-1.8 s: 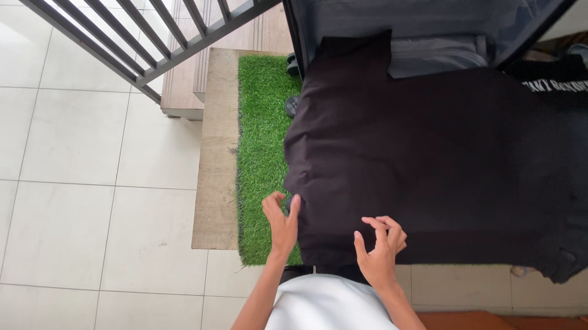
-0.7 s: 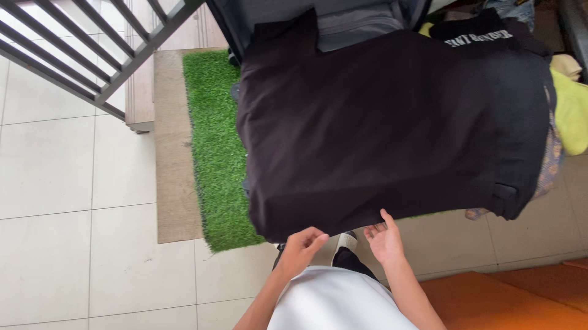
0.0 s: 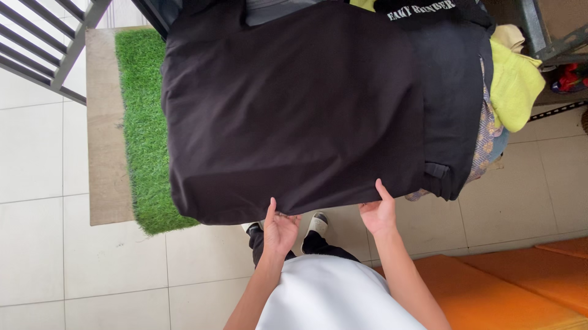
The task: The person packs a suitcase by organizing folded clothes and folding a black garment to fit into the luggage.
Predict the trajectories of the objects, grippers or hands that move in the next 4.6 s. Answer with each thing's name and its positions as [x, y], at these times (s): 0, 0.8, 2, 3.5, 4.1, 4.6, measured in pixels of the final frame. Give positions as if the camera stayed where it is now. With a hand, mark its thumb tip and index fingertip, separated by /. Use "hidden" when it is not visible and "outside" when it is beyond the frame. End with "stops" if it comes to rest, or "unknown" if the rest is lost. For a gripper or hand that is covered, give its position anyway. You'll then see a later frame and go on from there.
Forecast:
plain black T-shirt: [296, 108] [297, 115] [286, 91] [277, 81] stops
left hand: [272, 201]/[286, 199] [246, 223]/[249, 212] [188, 138]/[196, 137] [306, 111]/[294, 89] stops
right hand: [379, 182]/[369, 178] [398, 193]/[395, 186] [412, 108]/[418, 122] [311, 110]/[309, 86] [375, 93]/[384, 69] [400, 85]/[403, 62]

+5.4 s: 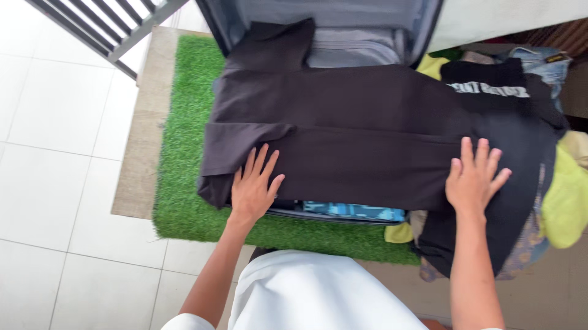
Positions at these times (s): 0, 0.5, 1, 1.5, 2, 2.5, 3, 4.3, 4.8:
plain black T-shirt: [331, 130] [326, 122] [318, 118] [315, 115] [314, 112] [301, 107] [313, 115] [308, 113] [316, 116]
left hand: [283, 176]/[277, 150] [274, 174]/[269, 147] [257, 176]/[257, 148] [213, 145]/[212, 128] [214, 127]/[213, 118] [227, 69]/[226, 63] [218, 122]/[214, 114] [211, 142]/[216, 137] [216, 125]/[225, 122]
right hand: [455, 163]/[468, 140] [279, 165]/[278, 144] [281, 161]/[280, 141] [283, 160]/[281, 139] [284, 159]/[282, 139] [247, 148]/[243, 137] [245, 147]/[242, 139] [220, 147]/[230, 134] [244, 181]/[257, 158]

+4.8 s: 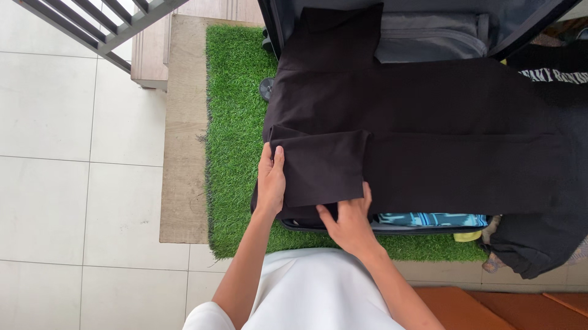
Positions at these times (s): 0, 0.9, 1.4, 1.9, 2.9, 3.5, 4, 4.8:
left hand: [281, 147]/[287, 141] [280, 135]/[269, 139] [300, 163]/[291, 123] [289, 162]/[282, 130] [313, 168]/[306, 145] [313, 165]/[307, 142] [346, 181]/[357, 164] [461, 168]/[463, 160]
right hand: [320, 208]/[330, 182] [359, 176]/[364, 157] [354, 172]/[364, 136] [352, 176]/[368, 141] [348, 179]/[364, 151] [351, 176]/[374, 148] [354, 179]/[369, 149] [471, 180]/[484, 152]

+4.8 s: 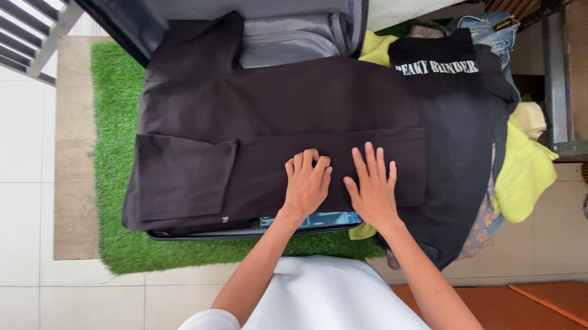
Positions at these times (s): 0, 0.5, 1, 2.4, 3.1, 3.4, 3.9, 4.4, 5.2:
plain black T-shirt: [280, 138] [280, 138] [284, 150] [295, 173] [290, 173] [290, 175] [289, 169] stops
left hand: [328, 169]/[328, 161] [317, 115]/[313, 106] [304, 79]/[299, 68] [301, 175]/[289, 167] [375, 202]/[373, 189] [382, 188]/[384, 181] [383, 200]/[381, 187] [374, 164]/[375, 151] [369, 155]/[360, 127]
right hand: [346, 180]/[356, 150] [392, 136]/[404, 111] [390, 88]/[396, 75] [434, 185]/[444, 182] [424, 188]/[430, 187] [375, 223]/[372, 207] [377, 175]/[387, 155] [451, 176]/[461, 152] [406, 155]/[428, 128]

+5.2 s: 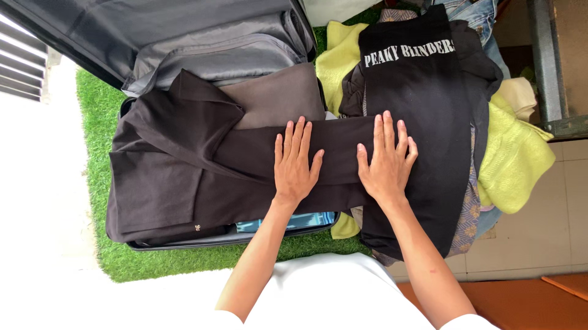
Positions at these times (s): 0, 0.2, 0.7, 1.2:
left hand: [320, 150]/[306, 123] [319, 150]/[305, 122] [245, 175]/[249, 158] [109, 180]/[137, 158]
right hand: [360, 147]/[379, 117] [359, 146]/[379, 117] [362, 144]/[381, 115] [255, 142]/[264, 127]

